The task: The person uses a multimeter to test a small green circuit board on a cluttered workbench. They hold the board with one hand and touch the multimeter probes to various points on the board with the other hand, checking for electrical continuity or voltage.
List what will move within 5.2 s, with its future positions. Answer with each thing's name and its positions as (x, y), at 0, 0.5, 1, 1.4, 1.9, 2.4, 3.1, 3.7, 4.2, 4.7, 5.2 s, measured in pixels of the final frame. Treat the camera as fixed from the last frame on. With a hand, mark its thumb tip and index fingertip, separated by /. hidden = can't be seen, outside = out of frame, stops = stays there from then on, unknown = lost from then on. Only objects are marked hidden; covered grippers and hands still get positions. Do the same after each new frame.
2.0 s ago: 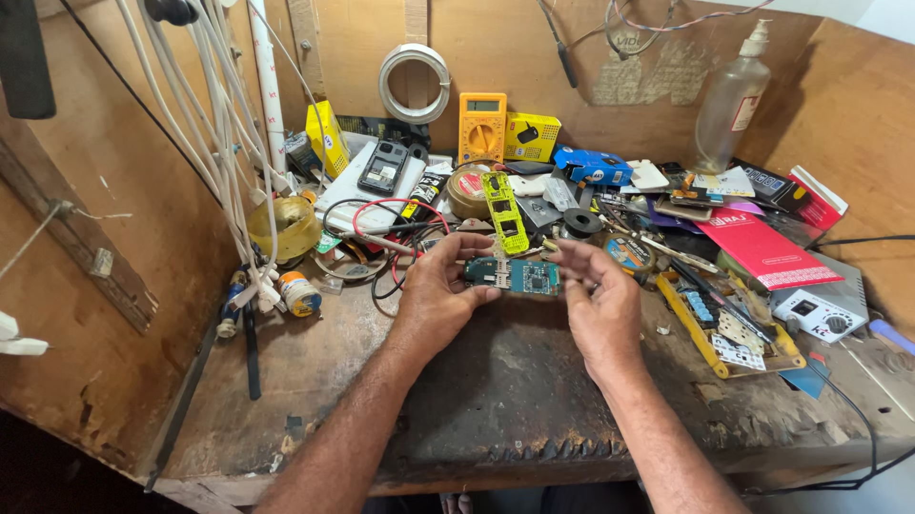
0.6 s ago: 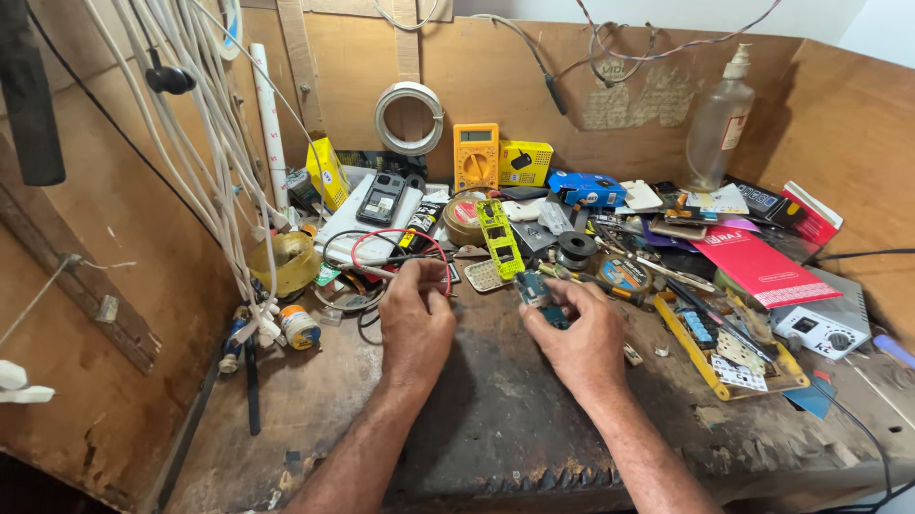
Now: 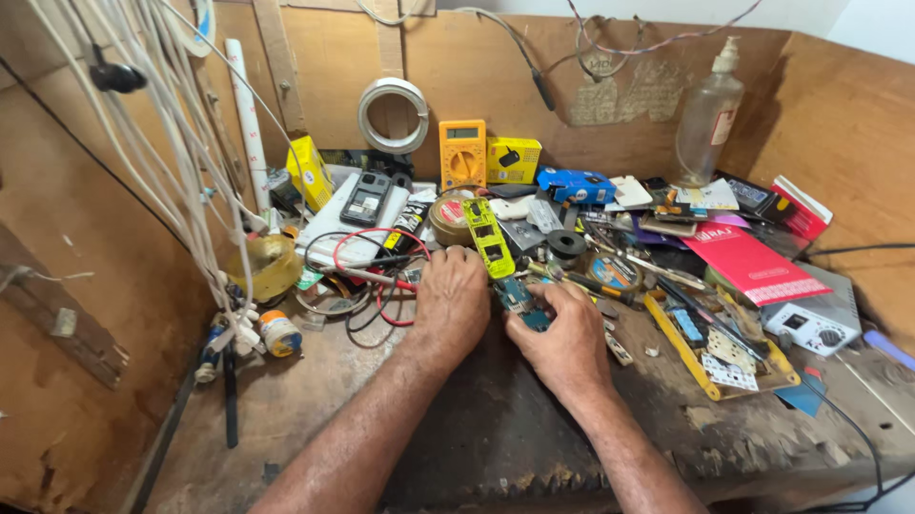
small green circuit board: (520, 303) (530, 294) (532, 298) (532, 296) (531, 290) (533, 281) (470, 269) (469, 287) (470, 285) (459, 281) (464, 279)
whitish phone front housing with keypad: (482, 278) (481, 280) (465, 257) (450, 234) (461, 272) (468, 287) (450, 286) (458, 292) (463, 289) (452, 285) (455, 284)
yellow-green phone frame: (488, 237) (497, 243) (480, 283) (469, 277) stops
left hand: (475, 285)/(472, 268) (475, 285)/(462, 265) (433, 261)/(413, 256) (438, 248)/(446, 249) (455, 259)/(476, 257) (461, 285)/(463, 256) (431, 260)/(465, 258) (432, 260)/(467, 257) (470, 281)/(456, 257) (455, 272)/(446, 252) (437, 258)/(447, 256)
right hand: (510, 316)/(530, 291) (514, 307)/(537, 287) (515, 309)/(539, 286) (517, 306)/(542, 282) (520, 303)/(543, 278) (518, 293)/(544, 275) (460, 279)/(487, 257) (475, 267)/(499, 251) (501, 280)/(498, 281) (505, 284)/(494, 292) (464, 309)/(487, 273)

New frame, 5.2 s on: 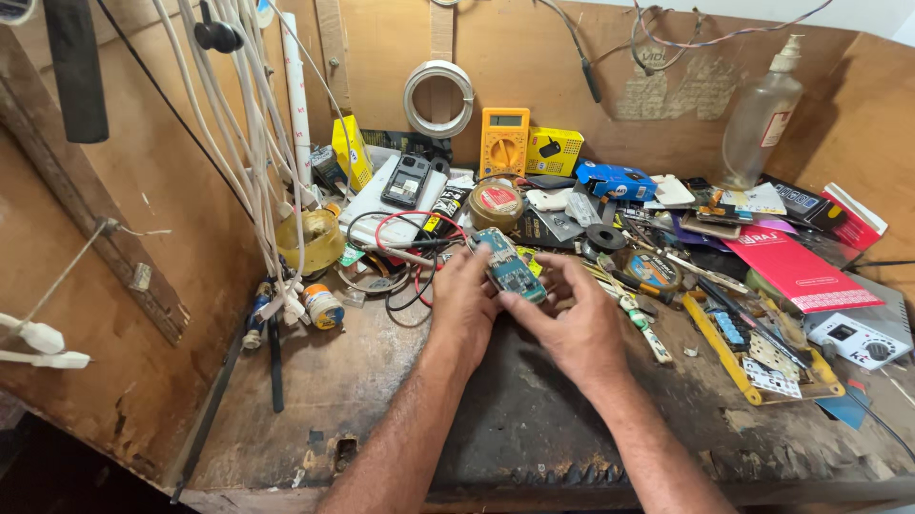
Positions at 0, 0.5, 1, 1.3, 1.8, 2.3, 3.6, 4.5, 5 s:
small green circuit board: (509, 267) (510, 268) (514, 266) (512, 266) (514, 265) (517, 265) (510, 265) (505, 270) (555, 298)
whitish phone front housing with keypad: (506, 270) (506, 271) (510, 268) (506, 268) (508, 268) (512, 268) (505, 268) (505, 274) (557, 301)
left hand: (482, 244)/(491, 243) (459, 238)/(495, 232) (497, 265)/(500, 236) (499, 266)/(501, 236) (502, 268)/(502, 237) (504, 264)/(504, 242) (494, 266)/(489, 228) (509, 265)/(500, 232) (556, 297)/(556, 260)
right hand: (510, 296)/(534, 262) (509, 295)/(534, 271) (515, 288)/(527, 263) (513, 291)/(518, 264) (514, 289)/(519, 264) (515, 288)/(525, 259) (506, 290)/(517, 261) (546, 272)/(537, 280) (575, 258)/(565, 258)

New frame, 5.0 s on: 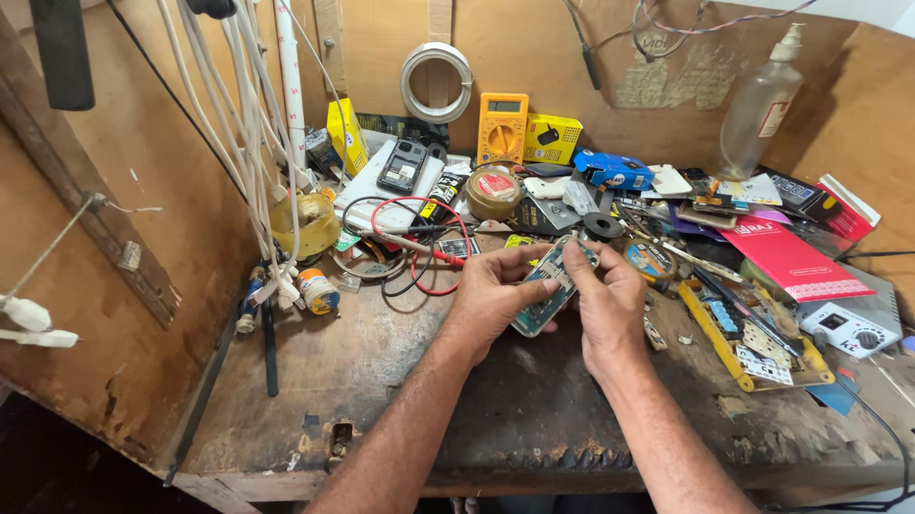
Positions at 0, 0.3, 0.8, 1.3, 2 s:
small green circuit board: (552, 286) (540, 283) (546, 275) (537, 267) (534, 296)
whitish phone front housing with keypad: (553, 288) (542, 286) (545, 280) (537, 271) (533, 300)
left hand: (553, 285)/(553, 248) (545, 278)/(547, 253) (540, 276)/(535, 251) (524, 264)/(514, 241) (532, 275)/(525, 251)
right hand: (572, 245)/(563, 246) (577, 247)/(570, 251) (580, 249)/(580, 245) (576, 256)/(581, 257) (547, 258)/(545, 246)

